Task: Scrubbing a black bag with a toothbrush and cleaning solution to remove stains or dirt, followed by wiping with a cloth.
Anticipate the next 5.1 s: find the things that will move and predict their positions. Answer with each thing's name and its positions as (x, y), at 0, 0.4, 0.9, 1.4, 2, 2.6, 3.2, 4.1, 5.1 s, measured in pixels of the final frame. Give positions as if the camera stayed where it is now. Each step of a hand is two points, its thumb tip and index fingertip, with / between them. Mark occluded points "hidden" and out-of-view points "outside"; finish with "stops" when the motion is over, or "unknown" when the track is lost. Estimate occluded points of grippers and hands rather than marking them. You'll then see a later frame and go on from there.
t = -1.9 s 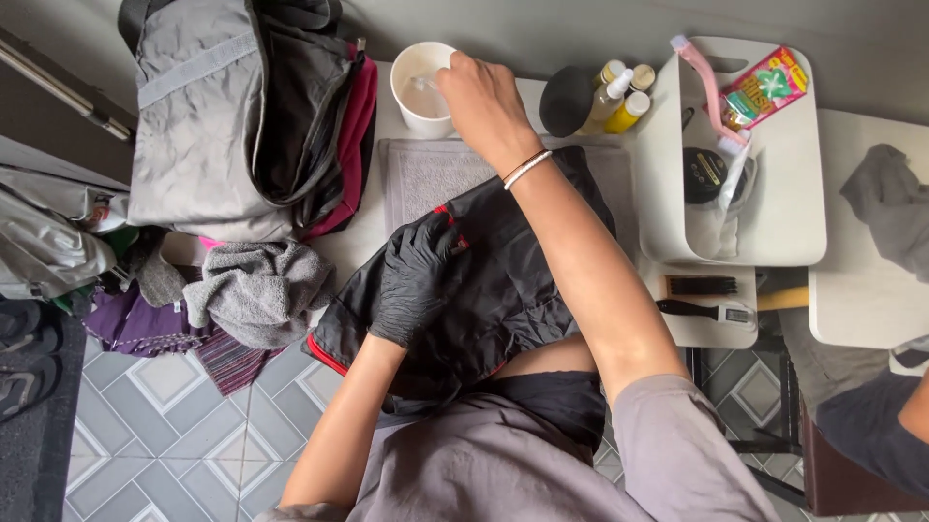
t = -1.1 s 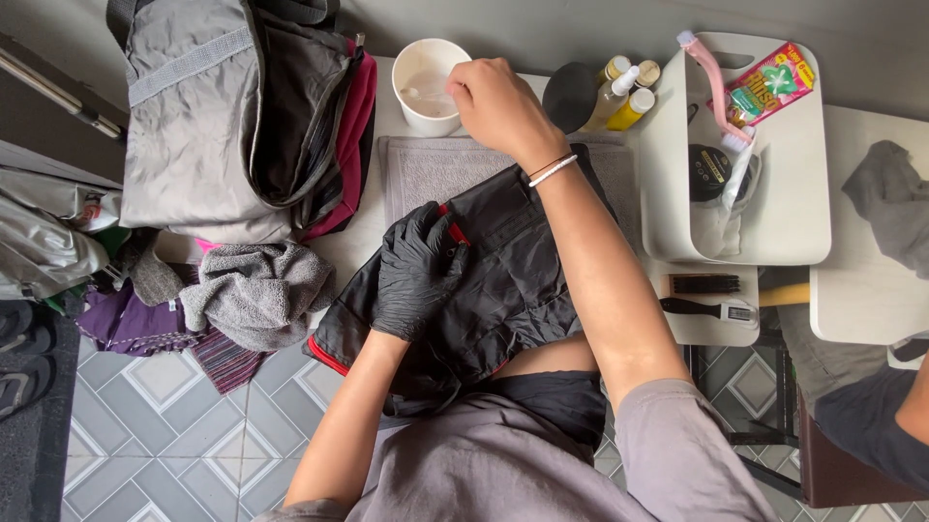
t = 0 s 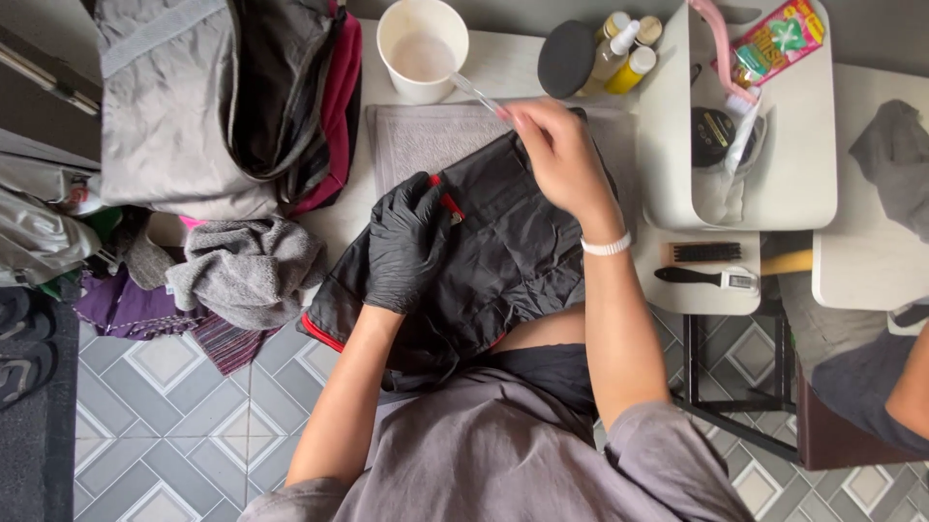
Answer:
clear toothbrush with white bristles: (496, 109) (578, 195) (575, 188) (574, 186) (578, 189) (560, 213) (599, 337) (540, 213) (576, 187)
left hand: (449, 217)/(442, 182) (473, 235)/(456, 179) (475, 233)/(455, 178) (476, 238)/(457, 181) (465, 231)/(450, 175) stops
right hand: (515, 114)/(496, 115) (586, 215)/(582, 194) (583, 208)/(573, 184) (584, 207)/(575, 185) (585, 211)/(579, 191) (531, 280)/(561, 189) (609, 373)/(584, 391) (553, 239)/(530, 207) (582, 206)/(570, 194)

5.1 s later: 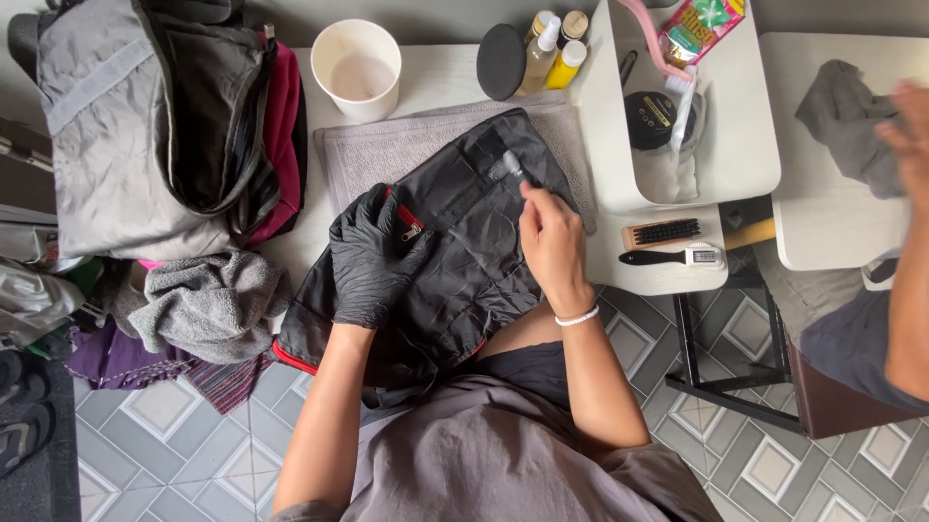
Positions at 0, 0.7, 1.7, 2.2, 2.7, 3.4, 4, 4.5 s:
clear toothbrush with white bristles: (525, 186) (527, 180) (527, 187) (520, 187) (495, 212) (491, 213) (522, 190) (515, 203)
right hand: (533, 204)/(521, 193) (535, 193)/(523, 183) (535, 205)/(524, 195) (527, 206)/(514, 194) (505, 230)/(491, 220) (505, 228)/(491, 222) (531, 211)/(517, 198) (523, 219)/(509, 209)

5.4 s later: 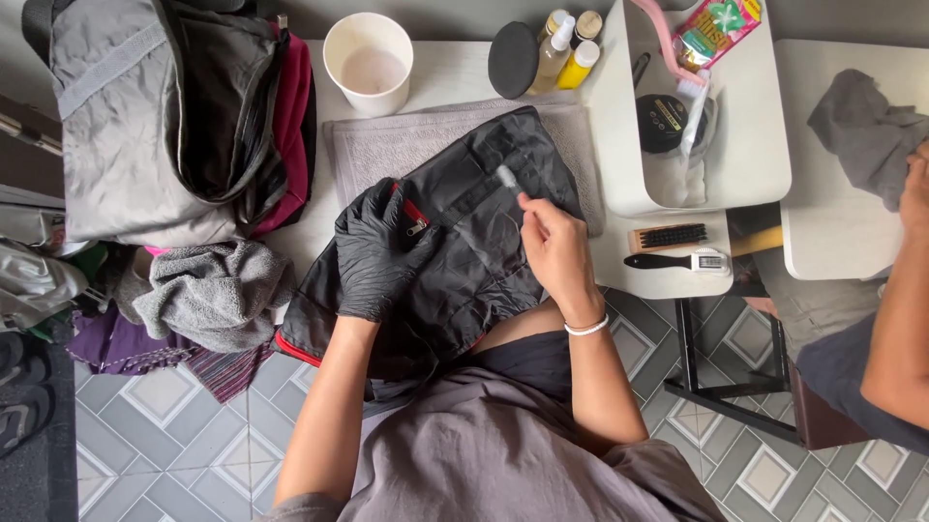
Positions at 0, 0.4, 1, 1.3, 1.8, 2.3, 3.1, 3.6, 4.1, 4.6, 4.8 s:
clear toothbrush with white bristles: (521, 197) (525, 200) (474, 151) (386, 62) (375, 75) (461, 145) (491, 222) (488, 228) (475, 243) (472, 257) (471, 257)
left hand: (430, 235)/(409, 182) (432, 232)/(409, 181) (431, 233)/(407, 181) (435, 232)/(405, 188) (432, 232)/(404, 183) (423, 226)/(409, 184) (415, 224)/(410, 183) (406, 231)/(408, 182) stops
right hand: (530, 215)/(517, 207) (535, 220)/(521, 210) (484, 168)/(475, 154) (396, 58)/(403, 80) (398, 64)/(408, 57) (479, 152)/(468, 152) (496, 234)/(496, 248) (492, 239)/(492, 253) (481, 254)/(482, 266) (476, 269)/(483, 285) (474, 268)/(480, 285)

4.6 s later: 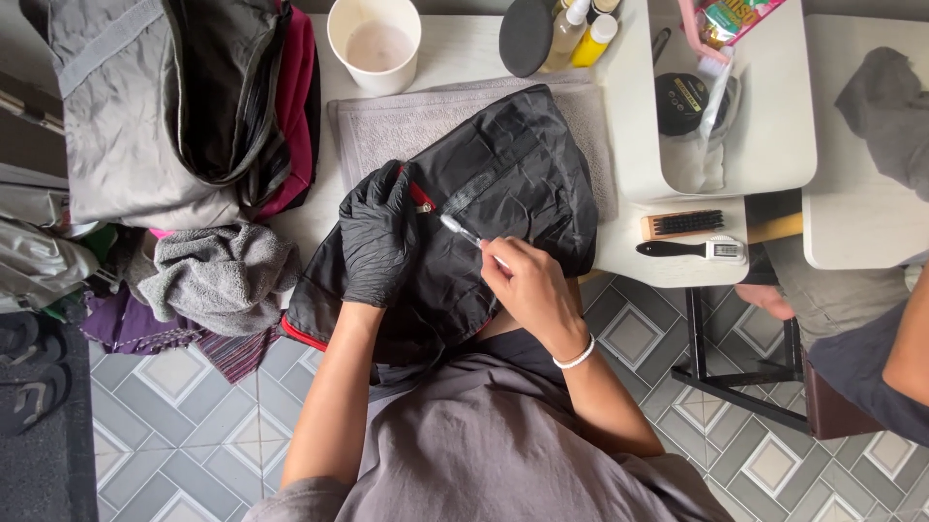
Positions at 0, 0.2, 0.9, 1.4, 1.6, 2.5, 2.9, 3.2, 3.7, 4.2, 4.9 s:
clear toothbrush with white bristles: (478, 242) (477, 242) (520, 195) (511, 194) (522, 181) (532, 191) (495, 208) (558, 164) (565, 133) (568, 130) (573, 130)
grey terry cloth: (219, 276) (219, 276) (219, 276) (219, 276) (219, 276) (219, 276) (219, 276) (219, 276) (235, 286) (464, 193) (467, 203)
left hand: (407, 214)/(414, 163) (407, 216)/(414, 162) (407, 212)/(414, 164) (408, 212)/(415, 161) (407, 211)/(415, 162) (406, 212)/(413, 164) (410, 210)/(414, 159) (334, 255)/(297, 215) (221, 279)/(227, 280) (513, 174)/(517, 140) (507, 193)/(498, 172)
right hand: (482, 254)/(488, 271) (479, 253)/(486, 271) (522, 205)/(522, 221) (513, 205)/(516, 219) (520, 202)/(520, 214) (538, 205)/(536, 217) (502, 221)/(506, 234) (567, 183)/(565, 173) (570, 152)/(566, 145) (572, 152)/(569, 142) (575, 153)/(574, 142)

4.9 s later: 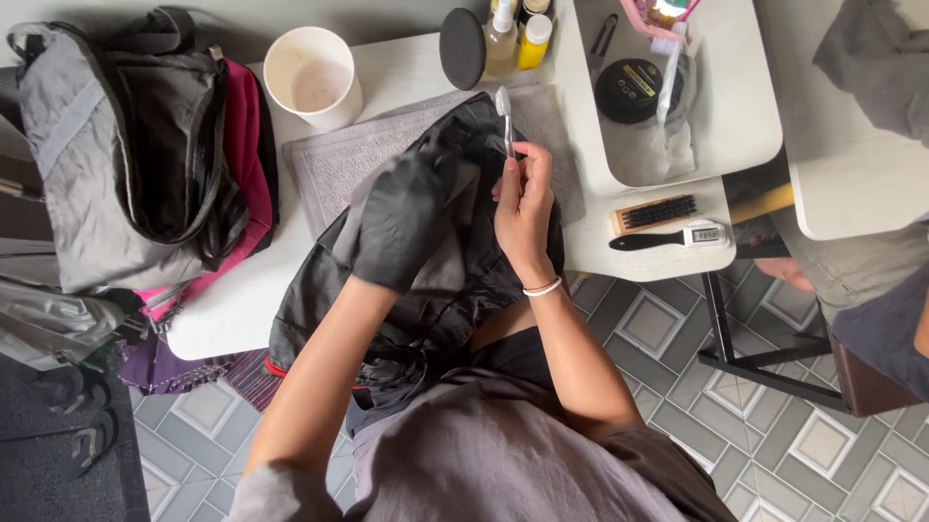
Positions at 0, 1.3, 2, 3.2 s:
clear toothbrush with white bristles: (509, 139) (490, 151) (352, 183) (331, 89)
grey terry cloth: (418, 225) (201, 308) (204, 321) (204, 321)
left hand: (455, 210)/(441, 191) (240, 322)/(204, 297) (326, 306)/(320, 311) (323, 269)/(339, 232)
right hand: (516, 161)/(514, 151) (491, 171)/(497, 157) (362, 210)/(378, 204) (344, 104)/(333, 70)

